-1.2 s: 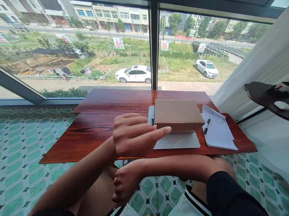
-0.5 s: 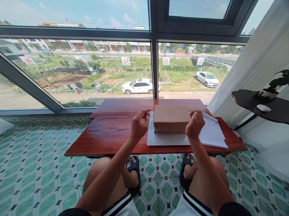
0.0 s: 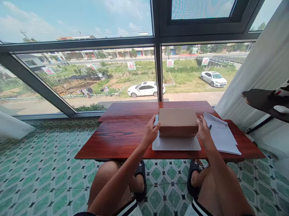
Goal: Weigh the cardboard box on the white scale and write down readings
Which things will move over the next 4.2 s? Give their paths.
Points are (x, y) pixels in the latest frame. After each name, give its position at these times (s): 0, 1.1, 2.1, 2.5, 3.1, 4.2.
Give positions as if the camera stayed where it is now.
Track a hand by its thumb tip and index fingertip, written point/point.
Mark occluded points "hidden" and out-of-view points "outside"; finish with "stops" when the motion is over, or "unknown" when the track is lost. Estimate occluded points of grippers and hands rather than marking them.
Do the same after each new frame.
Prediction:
brown cardboard box: (178, 122) (179, 120) (147, 108) (131, 113) (131, 118) (134, 120)
left hand: (158, 121)/(155, 115) (164, 121)/(160, 114) (129, 109)/(129, 103) (108, 109)/(110, 105) (110, 111)/(111, 110) (119, 115)/(115, 113)
right hand: (197, 119)/(198, 115) (202, 123)/(194, 122) (167, 123)/(163, 113) (149, 130)/(145, 117) (146, 132)/(142, 121) (150, 131)/(145, 124)

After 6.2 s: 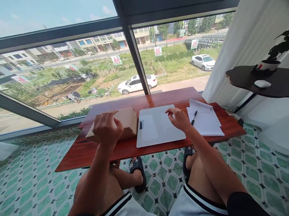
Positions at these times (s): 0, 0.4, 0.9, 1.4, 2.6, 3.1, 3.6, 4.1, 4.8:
black pen: (194, 118) (194, 118) (194, 118) (192, 120) (215, 111) (207, 112) stops
left hand: (115, 118)/(117, 111) (166, 134)/(173, 132) (209, 151)/(209, 149) (204, 148)/(209, 144) (201, 143)/(205, 136) (203, 143)/(205, 136) stops
right hand: (170, 114)/(165, 114) (188, 109)/(186, 109) (197, 113)/(195, 113) (193, 112)/(191, 115) (208, 103)/(208, 106) (194, 110)/(199, 115) stops

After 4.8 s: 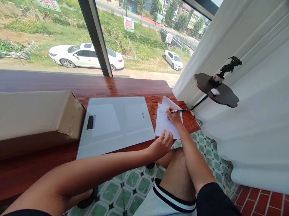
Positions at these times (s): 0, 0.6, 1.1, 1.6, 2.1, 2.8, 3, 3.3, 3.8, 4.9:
black pen: (177, 111) (177, 110) (177, 110) (177, 111) (179, 113) (169, 113) (168, 114) (166, 116) stops
left hand: (171, 143)/(172, 135) (171, 142)/(173, 135) (171, 142)/(173, 135) (171, 142)/(173, 135) (171, 142)/(173, 135) (171, 139)/(173, 132) (171, 142)/(174, 132) (162, 143)/(169, 132) outside outside
right hand: (166, 108)/(169, 114) (167, 108)/(169, 114) (167, 108)/(169, 114) (167, 108)/(169, 114) (170, 105)/(172, 111) (172, 108)/(166, 103) (170, 109)/(164, 105) (168, 110)/(163, 107) (162, 104)/(159, 104) (65, 128)/(85, 111)

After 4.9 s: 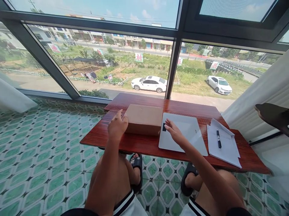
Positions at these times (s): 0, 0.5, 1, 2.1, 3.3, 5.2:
brown cardboard box: (143, 119) (143, 119) (143, 119) (171, 114) (192, 122) (190, 120)
left hand: (125, 115)/(122, 110) (125, 115)/(124, 113) (124, 115)/(124, 113) (151, 116)/(150, 110) (174, 118)/(173, 113) (180, 154)/(180, 143)
right hand: (165, 125)/(165, 118) (159, 125)/(157, 118) (159, 126)/(156, 117) (196, 114)/(188, 111) (217, 123)/(208, 120) (158, 146)/(159, 144)

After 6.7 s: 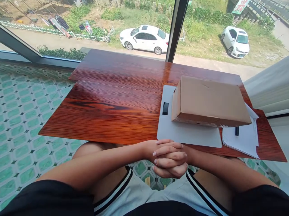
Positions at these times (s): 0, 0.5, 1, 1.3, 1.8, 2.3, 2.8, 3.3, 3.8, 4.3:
left hand: (160, 149)/(169, 151) (160, 148)/(167, 158) (161, 147)/(165, 161) (169, 142)/(177, 150) (160, 143)/(168, 153) (159, 143)/(160, 137) (159, 143)/(163, 139) (158, 144)/(168, 141) (152, 148)/(154, 158) (152, 147)/(154, 157)
right hand: (165, 148)/(182, 154) (169, 144)/(186, 153) (169, 144)/(185, 150) (177, 145)/(190, 150) (183, 148)/(187, 150) stops

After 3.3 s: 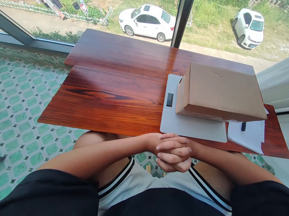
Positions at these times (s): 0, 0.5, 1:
left hand: (161, 137)/(171, 134) (154, 140)/(156, 150) (154, 139)/(156, 149)

